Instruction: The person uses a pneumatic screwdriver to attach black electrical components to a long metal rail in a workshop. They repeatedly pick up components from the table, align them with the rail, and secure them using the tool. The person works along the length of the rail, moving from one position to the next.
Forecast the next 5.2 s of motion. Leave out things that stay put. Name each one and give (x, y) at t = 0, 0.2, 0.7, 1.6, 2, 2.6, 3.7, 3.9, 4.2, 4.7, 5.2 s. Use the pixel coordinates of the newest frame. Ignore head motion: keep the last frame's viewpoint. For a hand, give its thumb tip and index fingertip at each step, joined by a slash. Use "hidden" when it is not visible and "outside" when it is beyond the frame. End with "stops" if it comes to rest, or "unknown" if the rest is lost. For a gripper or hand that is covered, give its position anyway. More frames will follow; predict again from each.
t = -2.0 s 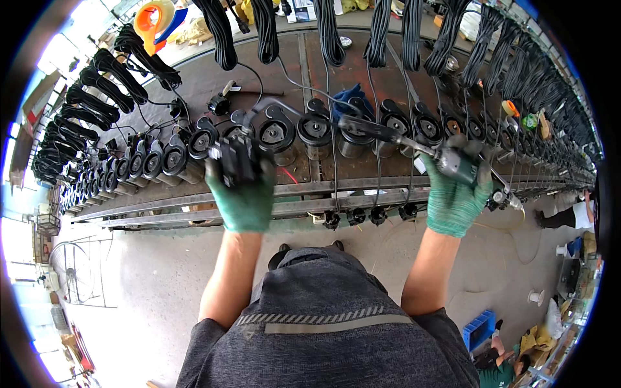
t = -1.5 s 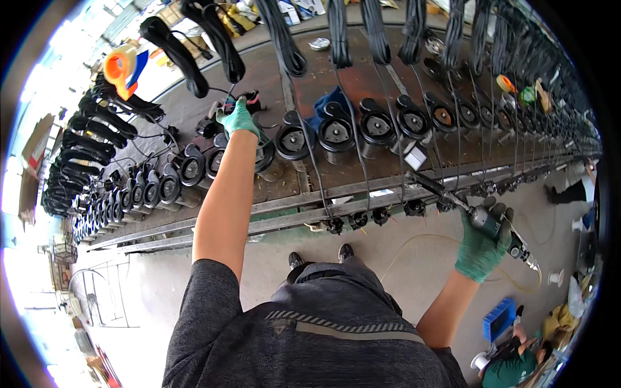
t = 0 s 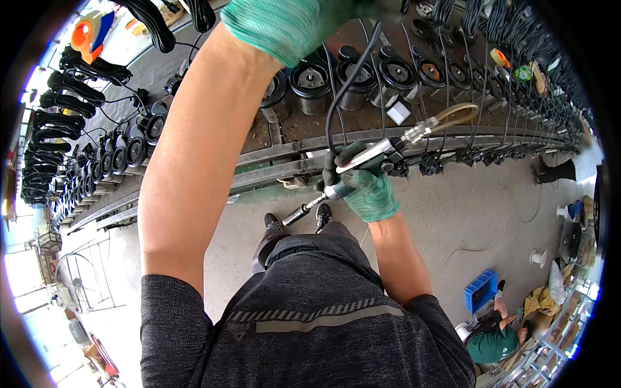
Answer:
pneumatic screwdriver with air hose: (351, 175) (373, 170) (385, 142) (367, 136) (357, 149) (380, 151) (397, 137) (405, 133) (408, 137) (436, 128) (479, 204)
black motor cap with cord: (332, 178) (330, 147) (286, 155) (229, 168) (226, 168) (244, 170) (251, 167) (259, 172) (270, 152) (202, 112) (237, 58)
left hand: outside (304, 93)/(300, 90) (254, 167)/(287, 140) (178, 170)/(192, 131) (172, 177)/(186, 136) (222, 213)/(193, 138) (241, 205)/(206, 137) (269, 213)/(216, 146) (287, 167)/(245, 127) (166, 110)/(190, 88) (237, 49)/(223, 51)
right hand: (351, 178)/(345, 158) (382, 164)/(368, 140) (436, 120)/(417, 88) (408, 106)/(399, 94) (395, 123)/(390, 110) (418, 122)/(406, 128) (435, 107)/(419, 111) (446, 104)/(432, 99) (458, 131)/(445, 113) (484, 135)/(469, 123) (518, 221)/(513, 210)

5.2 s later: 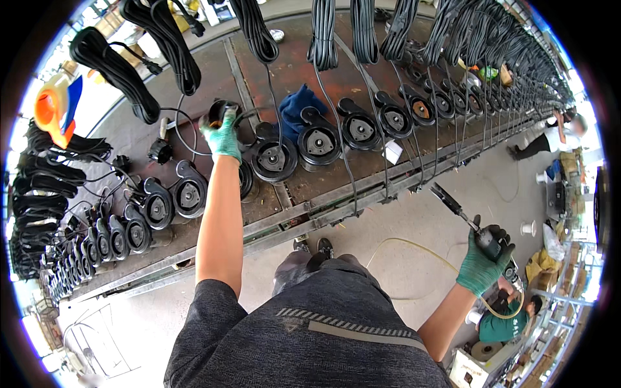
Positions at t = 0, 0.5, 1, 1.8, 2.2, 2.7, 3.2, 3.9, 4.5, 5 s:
pneumatic screwdriver with air hose: (482, 239) (504, 251) (507, 247) (509, 258) (490, 241) (471, 215) (498, 217) (471, 200) (483, 203) (484, 211)
black motor cap with cord: (223, 113) (251, 86) stops
black motor cap with cord: (338, 218) (338, 218) (338, 218) (338, 218) (339, 215) (437, 227) (413, 187) (310, 190) (343, 214) (342, 219)
left hand: (231, 110)/(212, 111) (242, 147)/(242, 138) (237, 152)/(244, 142) (289, 135)/(288, 130) (357, 211)/(353, 210) (501, 118)/(504, 135) (411, 173)/(416, 172) (346, 212)/(312, 176) (384, 249)/(352, 194) (370, 247)/(346, 203)
right hand: (513, 245)/(508, 239) (527, 260)/(524, 253) (528, 253)/(524, 251) (528, 257)/(524, 253) (509, 231)/(503, 228) (485, 200)/(473, 192) (522, 187)/(510, 187) (496, 177)/(487, 170) (518, 187)/(510, 181) (519, 193)/(512, 189)

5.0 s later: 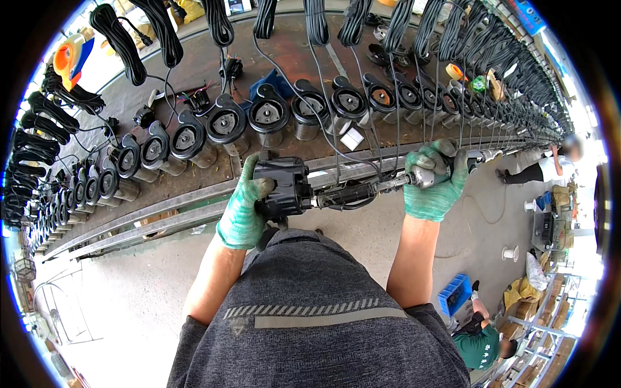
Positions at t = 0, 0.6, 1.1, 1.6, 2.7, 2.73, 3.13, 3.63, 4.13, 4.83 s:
pneumatic screwdriver with air hose: (423, 176) (411, 178) (411, 172) (409, 164) (435, 151) (439, 154) (453, 198) (457, 236) (451, 237) (395, 197)
black motor cap with cord: (282, 187) (277, 181) (281, 181) (273, 180) (241, 157) (237, 154) (214, 73) (232, 82) (248, 90) (248, 90)
black motor cap with cord: (321, 198) (321, 198) (321, 198) (321, 198) (321, 198) (321, 198) (321, 198) (321, 198) (322, 196) (373, 192)
left hand: (267, 182)/(267, 153) (282, 196)/(261, 144) (292, 209)/(262, 145) (284, 210)/(247, 144) (219, 148)/(242, 135) (216, 148)/(238, 133) (203, 62)/(207, 73) (272, 89)/(270, 80) (341, 168)/(337, 165) (441, 52)/(452, 71)
right hand: (468, 157)/(458, 151) (447, 157)/(440, 154) (444, 148)/(437, 151) (441, 136)/(431, 140) (481, 161)/(464, 143) (483, 163)/(466, 145) (486, 204)/(477, 195) (487, 245)/(481, 238) (479, 241)/(473, 234) (397, 188)/(392, 179)

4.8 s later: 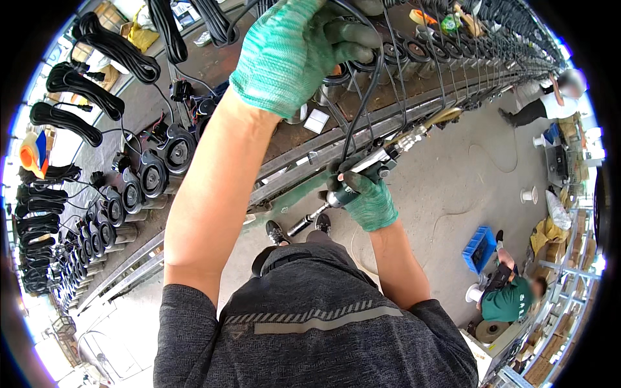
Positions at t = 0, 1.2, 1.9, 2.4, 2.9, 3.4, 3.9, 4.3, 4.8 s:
pneumatic screwdriver with air hose: (351, 186) (376, 151) (367, 157) (362, 167) (364, 169) (364, 160) (367, 153) (364, 167) (358, 159)
black motor cap with cord: (342, 177) (206, 198) (206, 209) (200, 212) (216, 215) (211, 219) (222, 221) (213, 217) (218, 206)
left hand: outside/(355, 12) (203, 211)/(173, 169) (189, 222)/(191, 167) (178, 230)/(178, 177) (226, 253)/(187, 200) (220, 259)/(182, 205) (246, 251)/(200, 221) (231, 260)/(202, 207) (228, 249)/(207, 185)
right hand: (350, 176)/(344, 165) (425, 118)/(405, 112) (411, 119)/(399, 117) (397, 130)/(382, 128) (396, 135)/(385, 145) (399, 123)/(382, 135) (411, 119)/(393, 116) (414, 148)/(397, 137) (398, 125)/(387, 124)

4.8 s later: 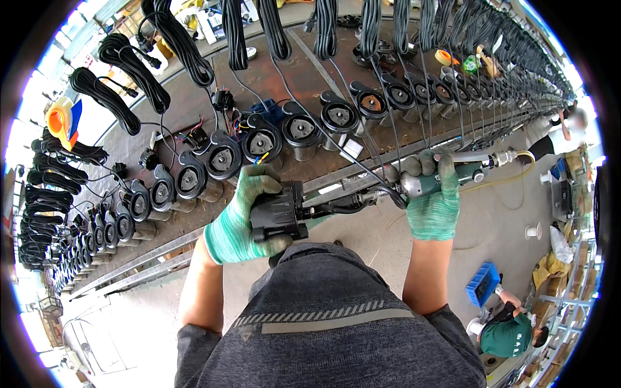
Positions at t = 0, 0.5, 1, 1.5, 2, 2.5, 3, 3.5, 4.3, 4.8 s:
pneumatic screwdriver with air hose: (415, 184) (403, 183) (411, 163) (457, 203) (472, 247) (473, 266) (468, 275) (412, 228) (419, 205) (448, 186)
black motor cap with cord: (278, 211) (284, 204) (275, 199) (219, 93) (242, 86) (261, 101) stops
black motor cap with cord: (364, 198) (364, 198) (364, 198) (364, 198) (364, 198) (364, 198) (364, 198) (369, 249) (337, 178) (308, 201)
left hand: (290, 252)/(278, 189) (300, 230)/(291, 187) (240, 189)/(273, 175) (219, 83)/(208, 87) (245, 90)/(235, 82) (307, 118)/(308, 115) (380, 191)/(378, 195) (444, 81)/(456, 96) (332, 174)/(345, 156) (316, 207)/(304, 163)
right hand: (448, 160)/(438, 159) (426, 162)/(419, 163) (453, 153)/(436, 152) (491, 206)/(482, 206) (500, 253)/(492, 250) (498, 275)/(491, 273) (491, 282)/(490, 274) (418, 224)/(412, 218) (450, 181)/(436, 173) (493, 174)/(484, 166)

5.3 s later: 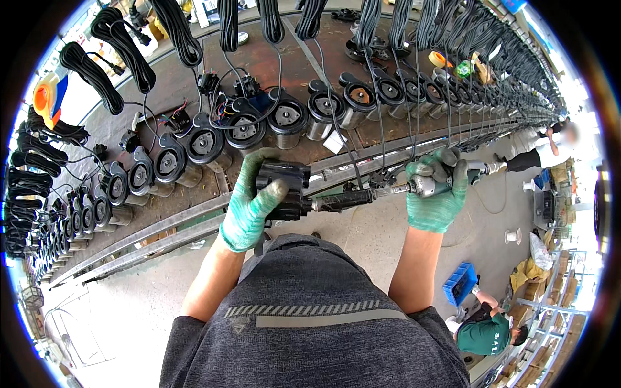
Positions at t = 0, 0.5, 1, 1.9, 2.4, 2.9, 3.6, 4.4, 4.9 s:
pneumatic screwdriver with air hose: (423, 184) (411, 190) (407, 181) (420, 177) (462, 196) (476, 259) (376, 367) (482, 305) (539, 242)
black motor cap with cord: (283, 190) (282, 190) (274, 187) (271, 168) (249, 65) (308, 61) hidden hidden hidden
left hand: (284, 184)/(277, 152) (286, 197)/(266, 157) (290, 219)/(258, 161) (235, 150)/(272, 140) (229, 60)/(236, 59) (339, 96)/(340, 86) (364, 159)/(365, 160) (339, 162)/(339, 157) (339, 167)/(341, 159)
right hand: (466, 165)/(457, 162) (449, 172)/(439, 174) (443, 155)/(432, 157) (463, 176)/(447, 163) (491, 202)/(483, 195) (498, 268)/(495, 258) (385, 363)/(380, 361) unknown

